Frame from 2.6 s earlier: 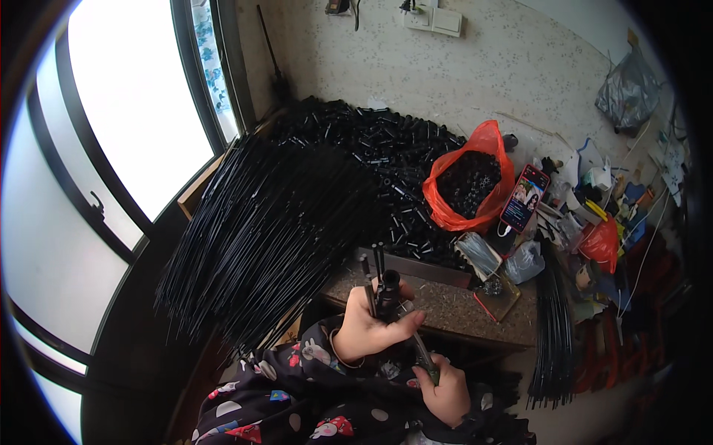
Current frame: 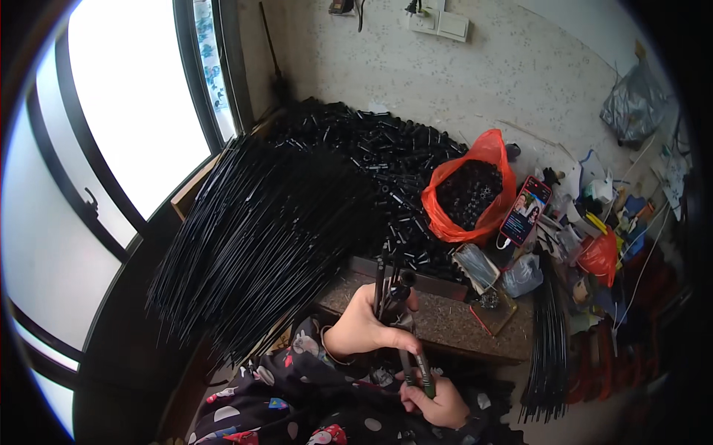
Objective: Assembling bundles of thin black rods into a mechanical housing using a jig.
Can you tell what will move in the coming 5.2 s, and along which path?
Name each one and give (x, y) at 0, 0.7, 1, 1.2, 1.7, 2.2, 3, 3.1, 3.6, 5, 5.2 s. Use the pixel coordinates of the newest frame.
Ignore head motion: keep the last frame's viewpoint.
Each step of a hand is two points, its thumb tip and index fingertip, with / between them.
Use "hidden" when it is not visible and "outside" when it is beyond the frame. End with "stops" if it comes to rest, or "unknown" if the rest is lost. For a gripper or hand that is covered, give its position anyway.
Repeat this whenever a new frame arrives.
green-handled pincers: (412, 354) (403, 354) (499, 290) (480, 280) (518, 278) (502, 321) (503, 347) (495, 320) (495, 321) (409, 379) (416, 371)
black rod bundle with tubular hub: (392, 293) (369, 295) (389, 306) (396, 304) (410, 314) (420, 334) (426, 332) (416, 328) (418, 333) (374, 310) (377, 315)
left hand: (420, 347)/(412, 302) (418, 335)/(404, 302) (423, 343)/(415, 301) (429, 341)/(423, 303) (431, 347)/(430, 319) (449, 373)/(447, 315) (448, 364)/(437, 304) (445, 365)/(433, 305) (443, 370)/(431, 306) (410, 342)/(398, 320) (407, 339)/(395, 324)
right hand: (409, 389)/(406, 375) (395, 379)/(396, 376) (493, 312)/(500, 306) (482, 302)/(490, 293) (482, 300)/(490, 296) (435, 350)/(449, 340) (435, 346)/(448, 343) (429, 344)/(443, 337) (434, 342)/(445, 335) (417, 395)/(399, 373) (418, 399)/(404, 386)

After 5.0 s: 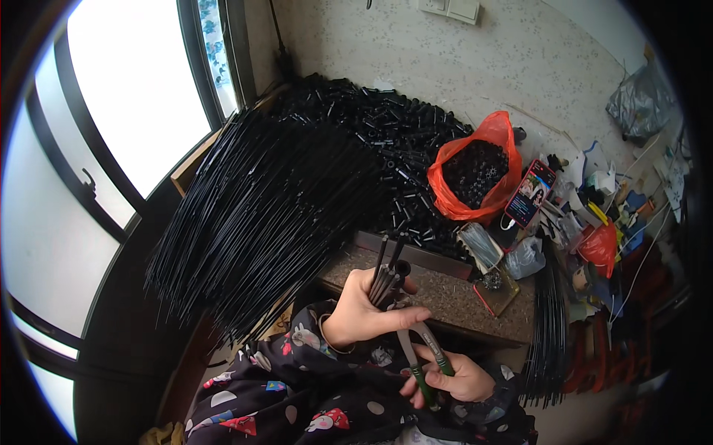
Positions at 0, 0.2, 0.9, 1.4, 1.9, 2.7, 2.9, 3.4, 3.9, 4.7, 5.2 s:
green-handled pincers: (421, 354) (427, 348) (421, 340) (455, 299) (465, 297) stops
black rod bundle with tubular hub: (388, 281) (389, 288) (383, 283) (352, 300) (437, 317) (449, 313) (459, 316) (465, 306) (457, 317) (428, 339) (442, 322)
small black plastic cap: hidden hidden hidden hidden hidden hidden hidden hidden (450, 193) (453, 254) (452, 311)
left hand: (424, 315)/(411, 293) (419, 312)/(407, 297) (422, 316)/(408, 290) (387, 324)/(379, 309) (308, 267)/(328, 280) (451, 317)/(436, 314) (460, 325)/(452, 313) (452, 191)/(454, 189) (442, 193)/(445, 184) (424, 315)/(437, 310) (434, 313)/(434, 298)
right hand: (427, 372)/(407, 350) (426, 376)/(412, 363) (417, 362)/(417, 335) (456, 320)/(471, 316) (567, 349)/(563, 300) (462, 310)/(464, 305) (478, 313)/(473, 307) (496, 293)/(491, 287) (491, 291)/(488, 285) (441, 328)/(446, 312) (456, 323)/(450, 302)

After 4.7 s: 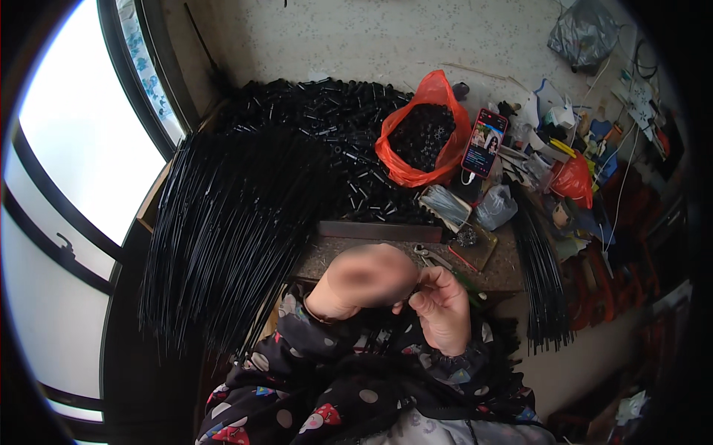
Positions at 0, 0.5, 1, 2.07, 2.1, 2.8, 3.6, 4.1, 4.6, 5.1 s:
green-handled pincers: (441, 265) (441, 265) (441, 265) (441, 265) (441, 265) (432, 270) (422, 275) (398, 303) (396, 294) (408, 295)
black rod bundle with tubular hub: (403, 311) (415, 292) (426, 284) (394, 295) (395, 294) (383, 283) (376, 281) (336, 283) (325, 278) (342, 280)
small black plastic cap: (413, 221) (423, 278) (430, 268) (392, 284) (393, 281) (382, 272) (374, 276) (337, 278) (319, 271) (338, 272)
left hand: (390, 288)/(402, 280) (402, 284)/(398, 269) (418, 280)/(414, 272) (401, 293)/(405, 274) (402, 292)/(405, 273) (387, 281)/(396, 277) (373, 276)/(395, 276) (323, 258)/(362, 254) (345, 270)/(356, 255) (384, 300)/(369, 260)
right hand: (413, 297)/(416, 281) (430, 289)/(419, 269) (434, 276)/(430, 257) (405, 294)/(410, 289) (405, 294)/(411, 289) (407, 290)/(413, 266) (434, 309)/(433, 304) (435, 343)/(437, 329) (427, 312)/(427, 287) (431, 321)/(431, 301)

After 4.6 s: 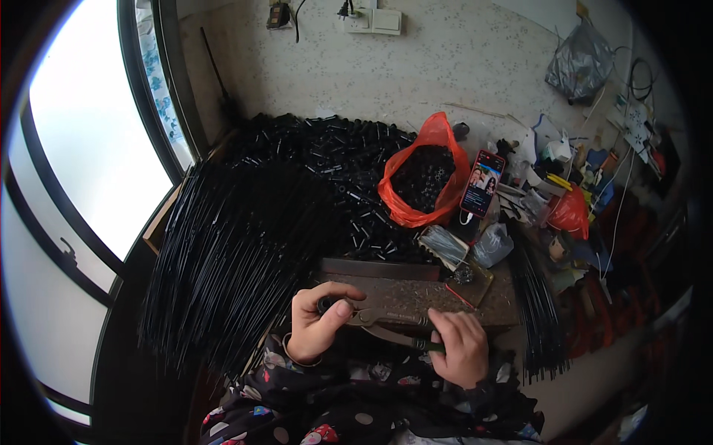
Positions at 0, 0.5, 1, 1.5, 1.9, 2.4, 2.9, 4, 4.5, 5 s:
green-handled pincers: (396, 328) (405, 330) (403, 332) (399, 353) (460, 270) (443, 263) (487, 253) (456, 276) (411, 351) (394, 345)
black rod bundle with tubular hub: (332, 311) (347, 314) (348, 313) (369, 315) (359, 308) (377, 305) (397, 313) (378, 322) (367, 314) (354, 313)
small black plastic cap: (326, 305) (344, 306) (344, 304) (367, 307) (357, 303) (374, 301) (395, 311) (376, 318) (365, 308) (348, 308)
left hand: (351, 305)/(361, 291) (385, 334)/(373, 296) (386, 336)/(374, 302) (403, 315)/(392, 304) (399, 312)/(389, 281) (409, 312)/(400, 289) (428, 325)/(427, 294) (408, 330)/(410, 284) (402, 320)/(396, 301) (391, 319)/(380, 305)
right hand: (424, 346)/(425, 322) (427, 354)/(428, 335) (415, 351)/(420, 331) (397, 385)/(387, 374) (451, 300)/(457, 297) (461, 283)/(464, 274) (455, 282)/(463, 276) (422, 329)/(427, 324) (424, 378)/(401, 364) (403, 373)/(400, 339)

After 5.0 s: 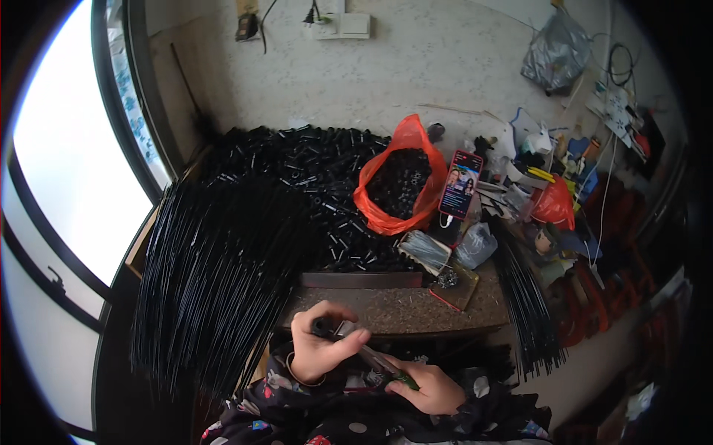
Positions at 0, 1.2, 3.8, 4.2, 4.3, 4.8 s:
green-handled pincers: (377, 358) (418, 301) stops
black rod bundle with tubular hub: (330, 332) (275, 275) hidden hidden hidden hidden
small black plastic cap: (323, 327) (263, 266) hidden hidden hidden hidden
left hand: (367, 335)/(356, 321) (264, 274)/(283, 262) (214, 279)/(208, 276) (212, 272)/(205, 274) (211, 271)/(203, 273) (237, 177)/(247, 192)
right hand: (389, 385)/(382, 351) (405, 345)/(413, 312) (412, 323)/(409, 308) stops

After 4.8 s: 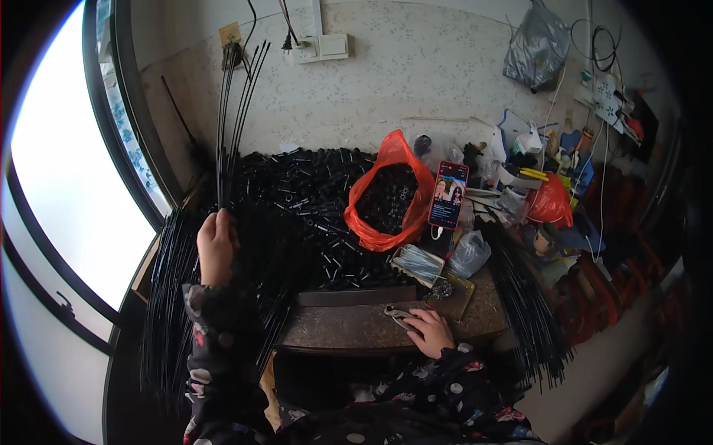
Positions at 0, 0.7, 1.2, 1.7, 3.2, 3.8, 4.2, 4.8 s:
bunch of loose thin black rods: (227, 184) (326, 222) (358, 288) (372, 320) (356, 315) (350, 312) (345, 312) (351, 301)
left hand: (221, 210)/(232, 223) (343, 254)/(345, 237) (368, 332)/(374, 323) (369, 352)/(373, 336) (367, 366)/(376, 358) (359, 366)/(372, 352) (356, 354)/(367, 343) (358, 351)/(371, 338)
right hand: (410, 334)/(407, 321) (351, 341)/(353, 315) (380, 337)/(362, 334) (375, 253)/(373, 259) (368, 297)/(366, 296) (352, 358)/(342, 343) (359, 308)/(345, 292) (415, 269)/(416, 268)

